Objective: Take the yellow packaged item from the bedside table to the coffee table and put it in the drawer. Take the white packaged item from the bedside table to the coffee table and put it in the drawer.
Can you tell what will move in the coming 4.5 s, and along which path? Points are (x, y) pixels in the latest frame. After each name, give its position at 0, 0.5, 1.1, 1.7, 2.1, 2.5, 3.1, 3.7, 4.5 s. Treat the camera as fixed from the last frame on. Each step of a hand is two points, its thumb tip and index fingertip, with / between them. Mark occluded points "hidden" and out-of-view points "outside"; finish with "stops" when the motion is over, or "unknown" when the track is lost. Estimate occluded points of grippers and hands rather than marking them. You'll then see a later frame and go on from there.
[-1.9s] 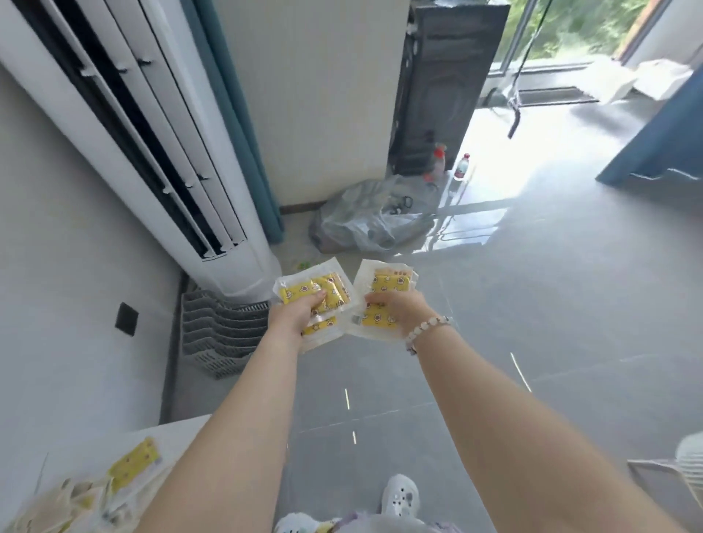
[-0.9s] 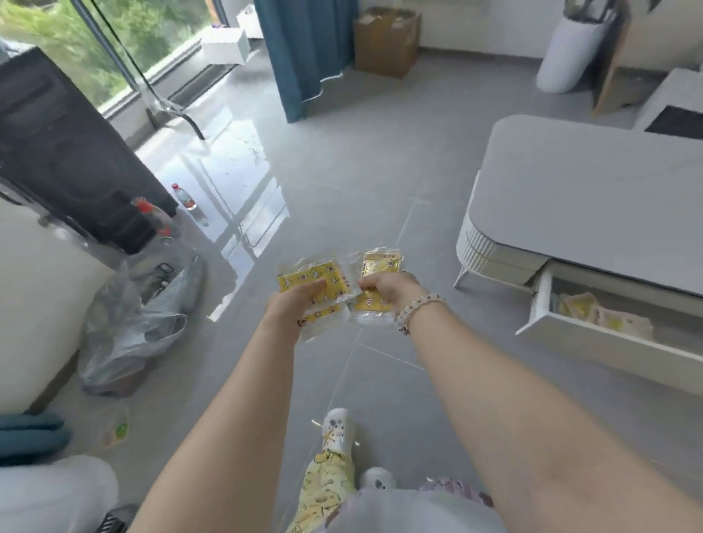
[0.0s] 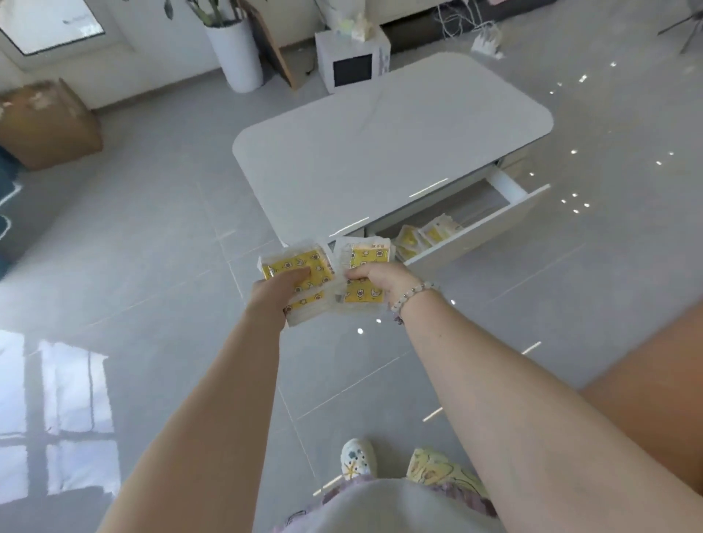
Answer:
bunch of yellow packets: (301, 278) (393, 229) (508, 173) (504, 137) (506, 114) (491, 170) (453, 215) (455, 226) (473, 167)
bunch of yellow packets: (366, 273) (457, 234) (564, 174) (551, 134) (537, 127) (516, 180) (470, 215) (470, 227) (489, 163)
left hand: (311, 270)/(302, 274) (405, 226)/(386, 230) (520, 171)/(499, 177) (518, 134)/(500, 144) (511, 116)/(506, 115) (493, 168)/(491, 169) (455, 213)/(452, 213) (456, 223)/(448, 226) (458, 156)/(447, 165)
right hand: (344, 272)/(358, 274) (434, 233)/(438, 234) (538, 169)/(533, 179) (531, 132)/(531, 147) (525, 120)/(529, 137) (506, 170)/(511, 184) (466, 215)/(470, 212) (469, 224)/(475, 220) (472, 145)/(468, 149)

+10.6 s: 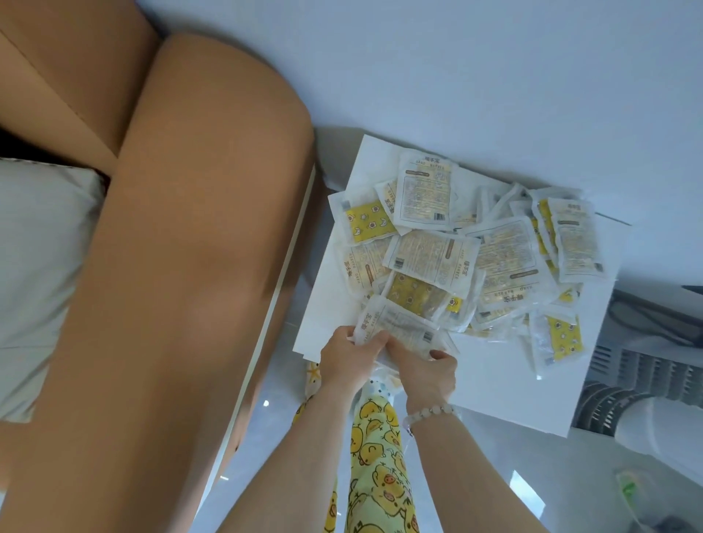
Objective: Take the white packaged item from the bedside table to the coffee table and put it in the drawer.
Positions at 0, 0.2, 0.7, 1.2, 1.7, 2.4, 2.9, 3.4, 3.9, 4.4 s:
bunch of white packets: (395, 330) (400, 331) (397, 338) (355, 349) (348, 388) (400, 422) (578, 442) outside outside outside
bunch of white packets: (431, 351) (430, 354) (437, 356) (416, 354) (439, 385) (541, 421) outside outside outside outside
left hand: (386, 328)/(364, 331) (409, 331)/(369, 332) (400, 329)/(367, 325) (363, 342)/(343, 341) (356, 384)/(343, 380) (414, 430)/(390, 394) (596, 435)/(573, 389) outside outside outside
right hand: (389, 332)/(428, 352) (409, 343)/(454, 351) (399, 377)/(449, 353) (388, 352)/(422, 354) (423, 392)/(440, 396) (520, 419)/(513, 407) outside outside outside outside

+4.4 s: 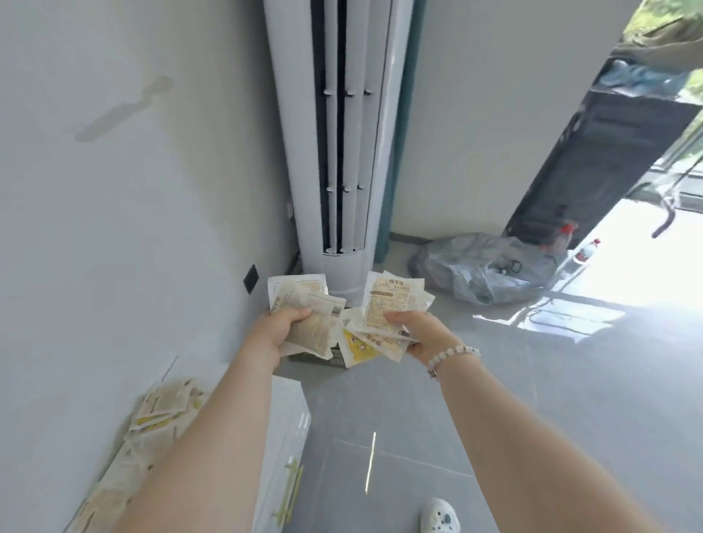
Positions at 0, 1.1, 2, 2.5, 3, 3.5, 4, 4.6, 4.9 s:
bunch of white packets: (308, 319) outside outside outside hidden hidden outside outside outside
bunch of white packets: (389, 313) outside outside hidden hidden hidden hidden outside outside
left hand: (313, 313)/(307, 310) outside outside outside unknown
right hand: (381, 320)/(383, 309) outside outside outside unknown

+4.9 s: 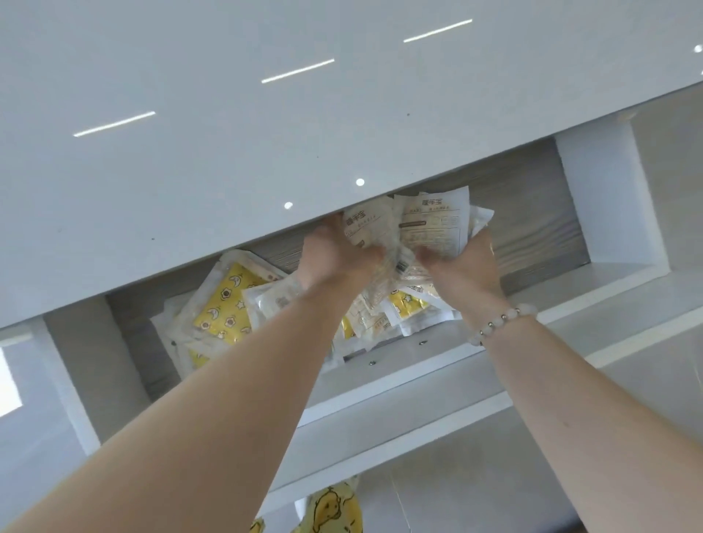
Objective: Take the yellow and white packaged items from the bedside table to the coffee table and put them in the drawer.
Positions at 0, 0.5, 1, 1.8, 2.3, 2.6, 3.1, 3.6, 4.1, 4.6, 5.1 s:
bunch of white packets: (370, 247) (381, 247) (465, 306) hidden hidden hidden hidden hidden hidden hidden hidden
bunch of white packets: (431, 244) (431, 242) (428, 285) (428, 285) hidden hidden hidden hidden hidden hidden hidden
left hand: (379, 240)/(355, 227) (378, 240)/(334, 211) (539, 46)/(432, 95) unknown
right hand: (414, 245)/(443, 234) (423, 244)/(494, 219) outside unknown

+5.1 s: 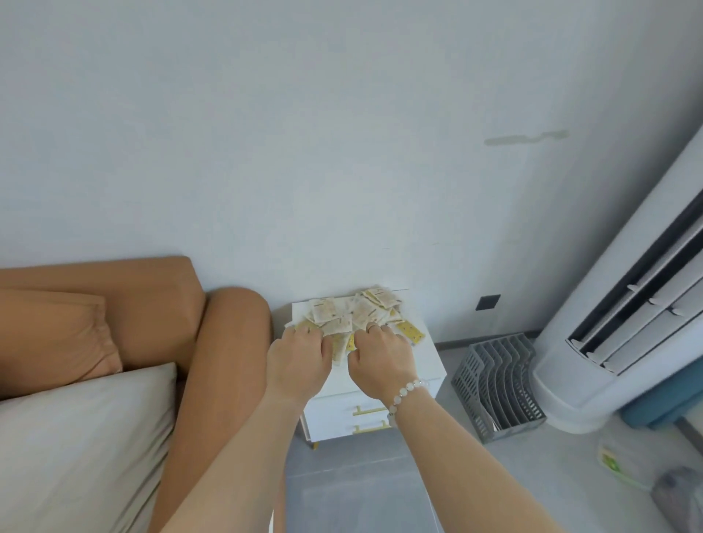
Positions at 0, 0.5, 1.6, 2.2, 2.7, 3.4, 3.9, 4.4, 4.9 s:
single white and yellow packet: (383, 297) (383, 297) (383, 297) (381, 294) (378, 293) (379, 294) (381, 296) (381, 294) (397, 288)
left hand: (319, 344)/(311, 358) (330, 321)/(324, 329) (335, 300)/(333, 310) (343, 340)/(325, 323) (336, 344)/(328, 322) (345, 317)/(330, 317) (342, 356)/(338, 311) (334, 348)/(340, 352) (338, 361)/(340, 352)
right hand: (357, 340)/(363, 347) (369, 305)/(375, 314) (391, 279)/(394, 282) (368, 300)/(382, 294) (371, 292)/(381, 299) (383, 296)/(383, 294) (384, 297)/(383, 294) (386, 296)/(383, 294) (397, 289)/(397, 292)

